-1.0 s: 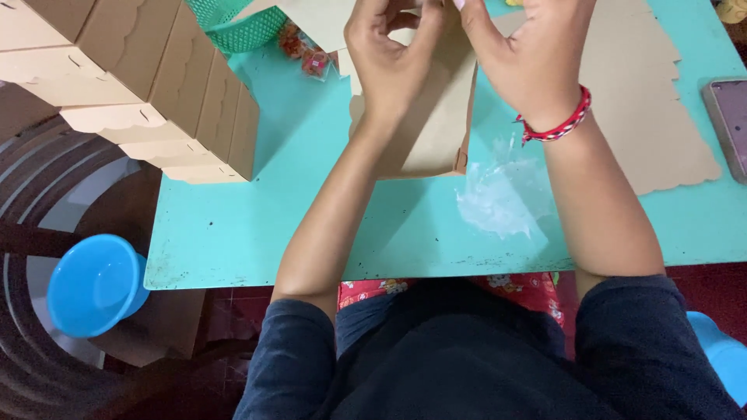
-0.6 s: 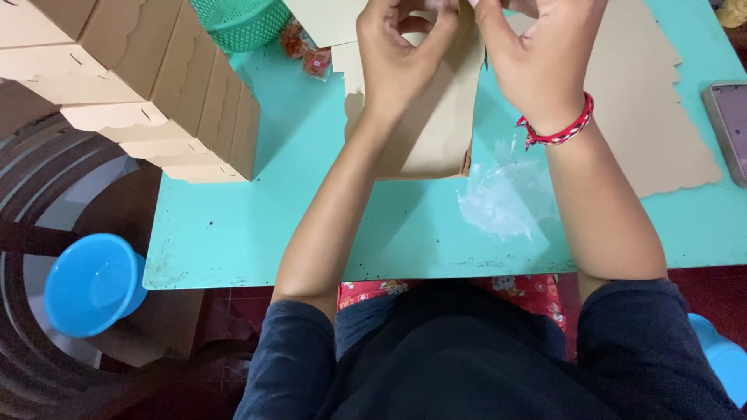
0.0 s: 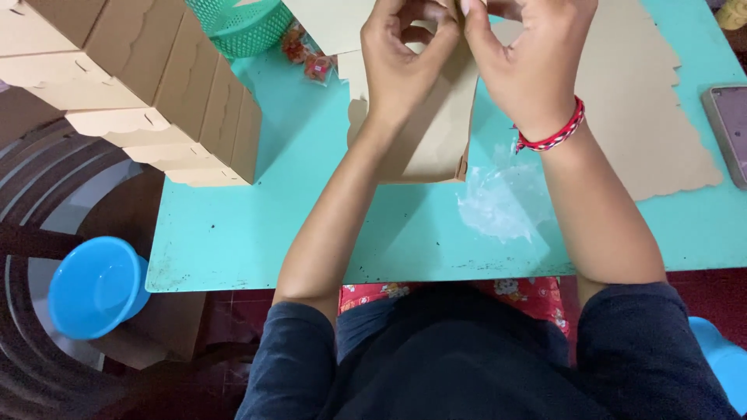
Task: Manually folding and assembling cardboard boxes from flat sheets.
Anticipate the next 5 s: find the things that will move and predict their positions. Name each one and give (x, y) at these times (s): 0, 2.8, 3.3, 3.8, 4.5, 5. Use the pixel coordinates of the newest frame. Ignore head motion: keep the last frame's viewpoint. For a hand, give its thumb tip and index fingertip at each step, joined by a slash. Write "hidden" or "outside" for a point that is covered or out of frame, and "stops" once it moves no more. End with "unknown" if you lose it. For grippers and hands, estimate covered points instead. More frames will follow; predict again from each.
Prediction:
brown cardboard box being folded: (425, 96) (418, 86) (417, 90) (421, 90) (407, 79) (405, 69)

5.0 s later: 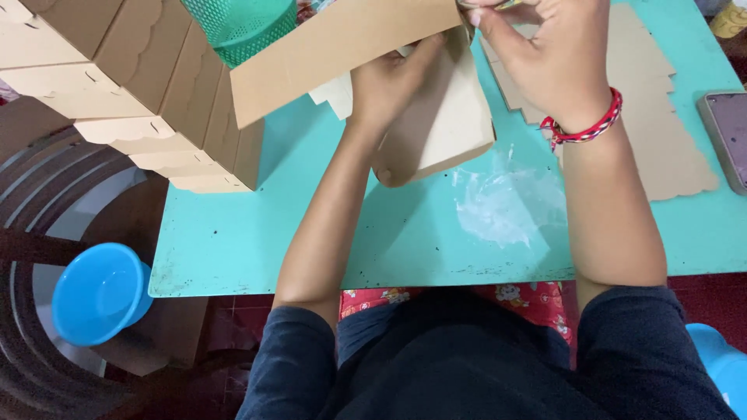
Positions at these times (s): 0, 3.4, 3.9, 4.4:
brown cardboard box being folded: (403, 79) (415, 59) (398, 52) (456, 39)
left hand: (434, 30)/(432, 27) (419, 5)/(455, 16) (462, 51)/(449, 71) (476, 97)/(480, 80)

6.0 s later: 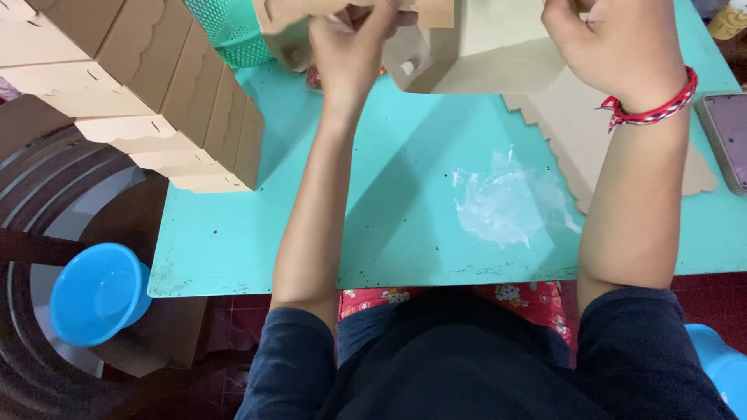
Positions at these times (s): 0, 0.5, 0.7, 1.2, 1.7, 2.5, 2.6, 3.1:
brown cardboard box being folded: (426, 35) (430, 43) (436, 60) (421, 91) (426, 99) stops
left hand: outside/(392, 20) (468, 53)/(443, 45) (480, 49)/(460, 46) (464, 35)/(452, 44) (469, 44)/(453, 50) (461, 43)/(442, 45) (462, 46)/(440, 46) (443, 45)/(434, 56)

